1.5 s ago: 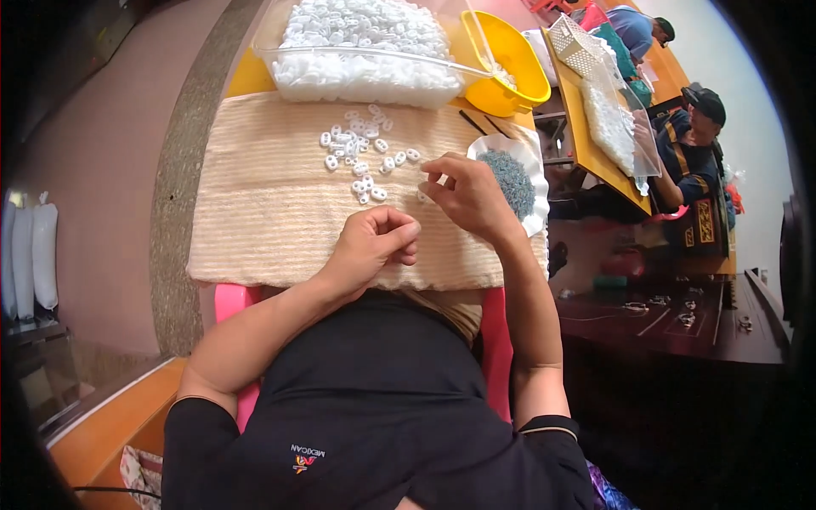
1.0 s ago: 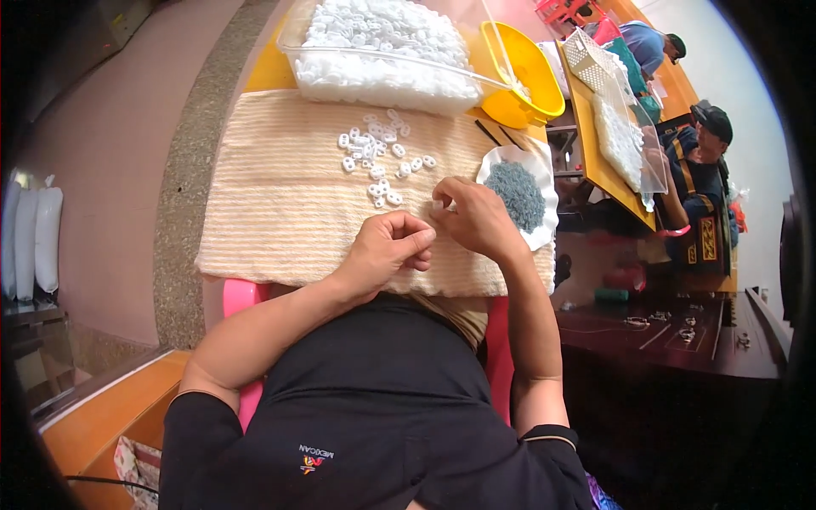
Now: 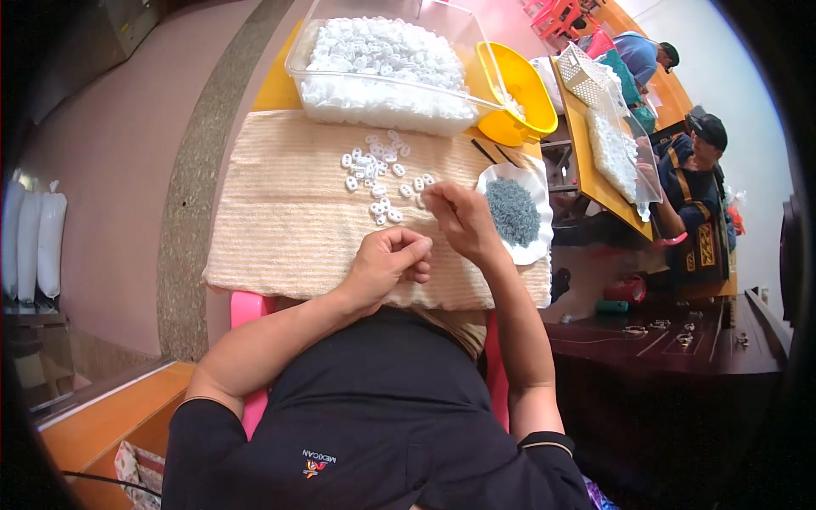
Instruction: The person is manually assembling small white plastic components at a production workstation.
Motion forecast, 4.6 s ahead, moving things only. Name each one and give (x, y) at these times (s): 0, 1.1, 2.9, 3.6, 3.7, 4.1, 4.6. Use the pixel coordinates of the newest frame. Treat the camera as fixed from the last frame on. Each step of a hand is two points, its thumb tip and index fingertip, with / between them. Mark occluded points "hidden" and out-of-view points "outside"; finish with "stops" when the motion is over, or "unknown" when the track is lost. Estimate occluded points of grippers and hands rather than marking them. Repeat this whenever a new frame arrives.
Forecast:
left hand: (426, 242)/(427, 248) (424, 246)/(426, 247) (417, 242)/(415, 236) unknown
right hand: (432, 203)/(430, 199) (432, 255)/(426, 246) (443, 257)/(446, 247) (510, 267)/(519, 251) stops

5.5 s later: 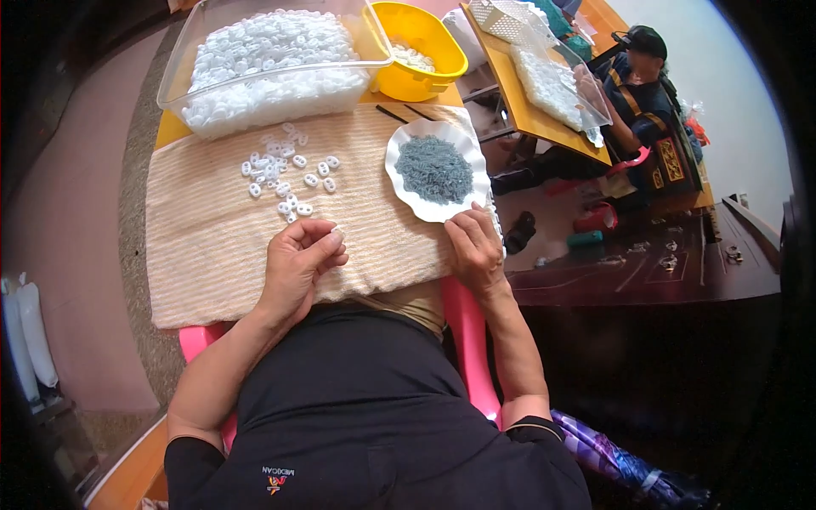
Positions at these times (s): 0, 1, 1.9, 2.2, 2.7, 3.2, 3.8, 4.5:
white oval two-hole plastic housing: (330, 185) (330, 185) (330, 185) (330, 185) (330, 185) (330, 185) (343, 196) (357, 207)
small white plastic insert: (338, 229) (349, 236) (352, 240) (353, 241) (356, 245) (343, 234) (339, 229) (336, 227)
tiny gray metal spring: hidden (357, 235) (358, 239) (358, 241) (359, 245) (349, 230) (345, 225) (341, 224)
left hand: (336, 236)/(333, 228) (343, 239)/(347, 229) (347, 243)/(352, 235) (348, 244)/(352, 236) (352, 251)/(354, 243) (341, 237)/(342, 229) (335, 232)/(336, 225) (332, 230)/(334, 224)
right hand: (458, 232)/(452, 224) (365, 240)/(364, 229) (366, 239)/(366, 230) (363, 243)/(364, 233) (366, 249)/(364, 235) (352, 200)/(350, 189) (344, 205)/(343, 199) (362, 218)/(356, 199)

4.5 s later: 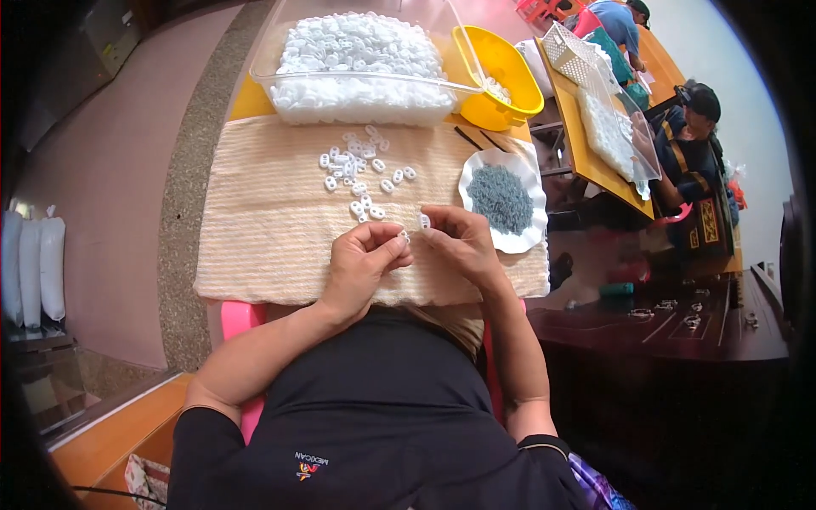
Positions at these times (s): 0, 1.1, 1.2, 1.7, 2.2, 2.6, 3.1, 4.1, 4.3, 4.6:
white oval two-hole plastic housing: (425, 221) (424, 236) (423, 236) (419, 239) (424, 233) (431, 228) (437, 225) (422, 235) stops
right hand: (427, 232)/(423, 212) (429, 247)/(421, 226) (428, 247)/(420, 226) (424, 250)/(416, 229) (428, 245)/(422, 222) (436, 238)/(426, 219) (446, 233)/(434, 213) (429, 245)/(419, 226) stops

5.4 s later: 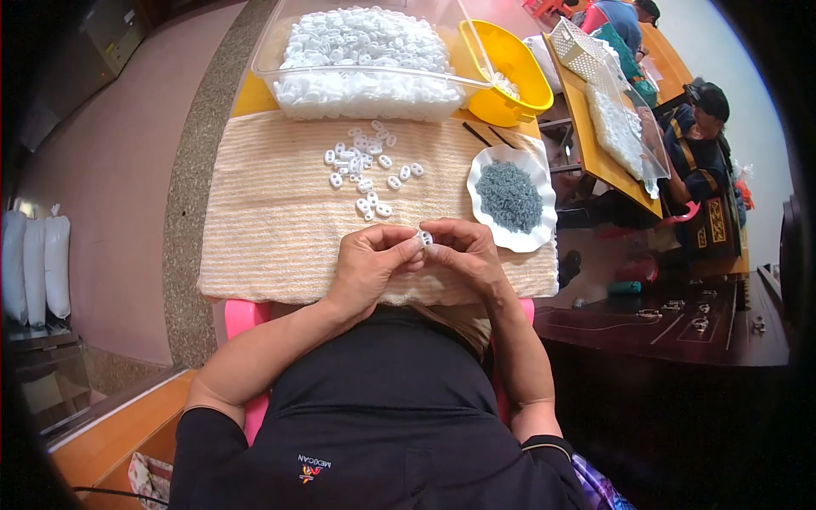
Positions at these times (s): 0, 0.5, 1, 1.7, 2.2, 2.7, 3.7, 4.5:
white oval two-hole plastic housing: (404, 172) (404, 172) (404, 172) (404, 172) (404, 172) (404, 172) (404, 172) (421, 238)
right hand: (431, 248)/(422, 228) (432, 250)/(423, 229) (434, 254)/(424, 232) (433, 257)/(421, 238) (429, 253)/(420, 233) (484, 187)/(486, 169) (421, 179)/(417, 164) (423, 223)/(421, 216)

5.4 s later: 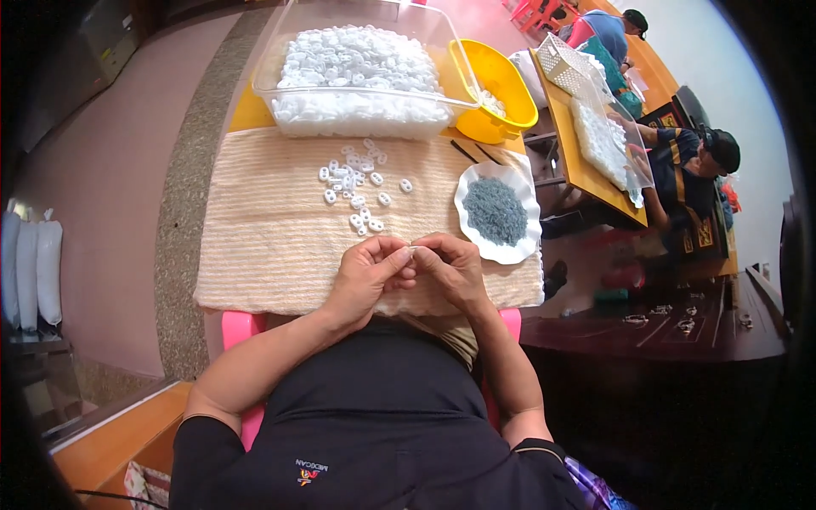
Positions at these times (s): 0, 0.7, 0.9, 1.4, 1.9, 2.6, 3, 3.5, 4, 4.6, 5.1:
white oval two-hole plastic housing: (412, 251) hidden hidden hidden hidden hidden (409, 211) stops
small white plastic insert: hidden hidden hidden hidden hidden (398, 233) (404, 248) (410, 256) stops
left hand: (405, 250)/(407, 249) (417, 259)/(411, 264) (418, 260)/(412, 265) (417, 260)/(412, 264) (415, 259)/(411, 264) (388, 233)/(401, 246) (396, 242)/(412, 244) (403, 253)/(405, 253) (400, 250)/(402, 247) unknown
right hand: (418, 251)/(414, 247) (382, 187)/(381, 177) (373, 188)/(371, 181) (372, 185)/(369, 184) (364, 185)/(368, 184) (405, 233)/(407, 221) (410, 258)/(414, 246) (411, 268)/(413, 254) (474, 260)/(481, 245) (496, 266)/(503, 247) (500, 267)/(503, 249)

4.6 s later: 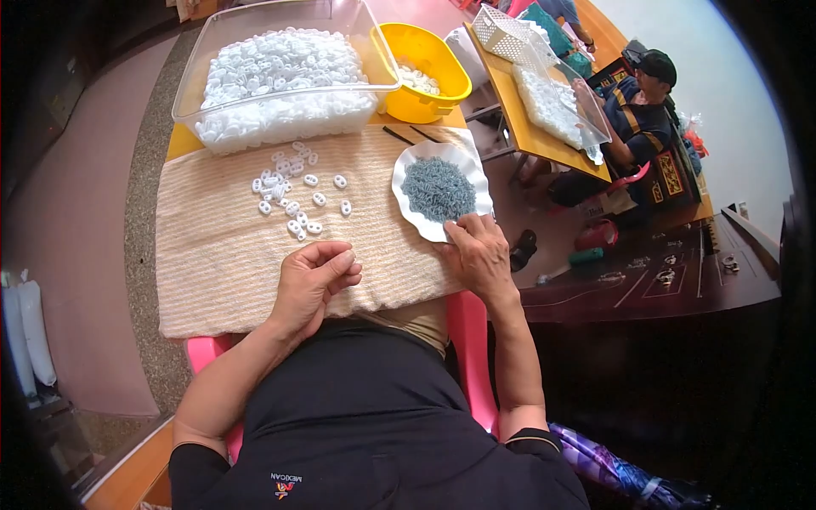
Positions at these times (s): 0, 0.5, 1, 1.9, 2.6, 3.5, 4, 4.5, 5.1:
small white plastic insert: (352, 256) (354, 255) (353, 255) (354, 254) (367, 263) (367, 268) (361, 261) stops
tiny gray metal spring: hidden hidden hidden (457, 238) (392, 257) (370, 266) hidden hidden (365, 255)
right hand: (449, 247)/(452, 226) (453, 248)/(452, 229) (461, 247)/(455, 237) (461, 242)/(463, 237) (399, 263)/(403, 249) (373, 271)/(374, 281) (368, 274)/(369, 274) (394, 237)/(396, 233) (370, 265)/(366, 247)

